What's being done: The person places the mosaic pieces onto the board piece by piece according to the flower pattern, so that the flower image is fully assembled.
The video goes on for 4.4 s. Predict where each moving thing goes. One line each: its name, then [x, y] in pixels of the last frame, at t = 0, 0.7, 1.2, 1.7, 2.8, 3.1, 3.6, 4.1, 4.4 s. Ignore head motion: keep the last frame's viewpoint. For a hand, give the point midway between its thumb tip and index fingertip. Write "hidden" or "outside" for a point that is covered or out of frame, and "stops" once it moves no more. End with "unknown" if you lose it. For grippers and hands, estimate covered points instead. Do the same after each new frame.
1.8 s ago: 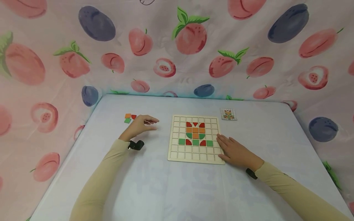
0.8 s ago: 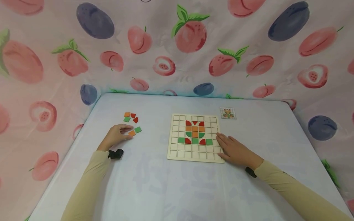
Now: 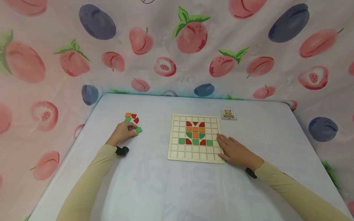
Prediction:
green square tile: [139, 130] [140, 130] [144, 128] [162, 130] [192, 146] [194, 147] stops
left hand: [139, 131] [140, 131] [145, 129] [162, 130] [192, 146] [194, 148] stops

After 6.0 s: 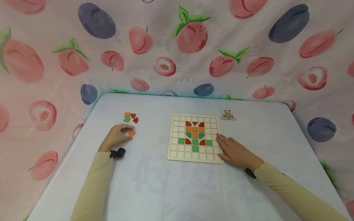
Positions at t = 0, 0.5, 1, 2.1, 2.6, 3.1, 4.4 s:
orange square tile: [132, 133] [132, 131] [134, 131] [134, 131] [137, 130] [153, 131] [193, 153]
left hand: [135, 132] [133, 130] [135, 131] [135, 131] [138, 130] [153, 132] [193, 154]

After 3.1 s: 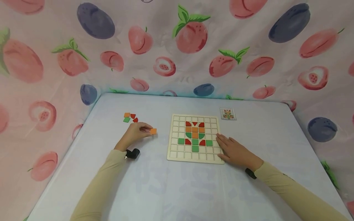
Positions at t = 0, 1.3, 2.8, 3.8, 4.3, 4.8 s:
orange square tile: [153, 131] [193, 153] [186, 146] [186, 148] stops
left hand: [153, 133] [193, 154] [186, 147] stops

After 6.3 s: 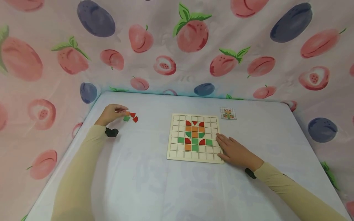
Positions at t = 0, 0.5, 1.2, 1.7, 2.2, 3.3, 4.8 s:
orange square tile: [127, 114] [127, 114] [127, 114] [126, 114] [125, 114] [153, 113] [199, 145]
left hand: [129, 113] [126, 114] [127, 114] [127, 114] [126, 114] [153, 114] [200, 145]

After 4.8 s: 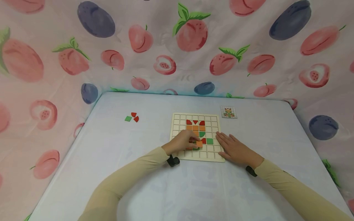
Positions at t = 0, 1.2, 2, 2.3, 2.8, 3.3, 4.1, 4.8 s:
left hand: [200, 144] [202, 147] [199, 144] [186, 136] [152, 118] [133, 116] [134, 115] [136, 115]

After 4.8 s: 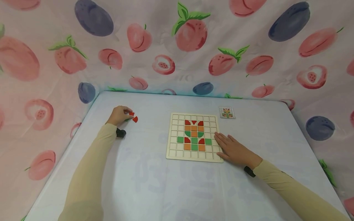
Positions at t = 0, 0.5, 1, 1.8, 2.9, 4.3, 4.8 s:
red quarter-circle tile: [132, 114] [130, 114] [130, 114] [147, 116] [174, 140] [180, 146] [181, 146]
left hand: [134, 115] [132, 114] [132, 115] [149, 117] [176, 140] [180, 146] [181, 145]

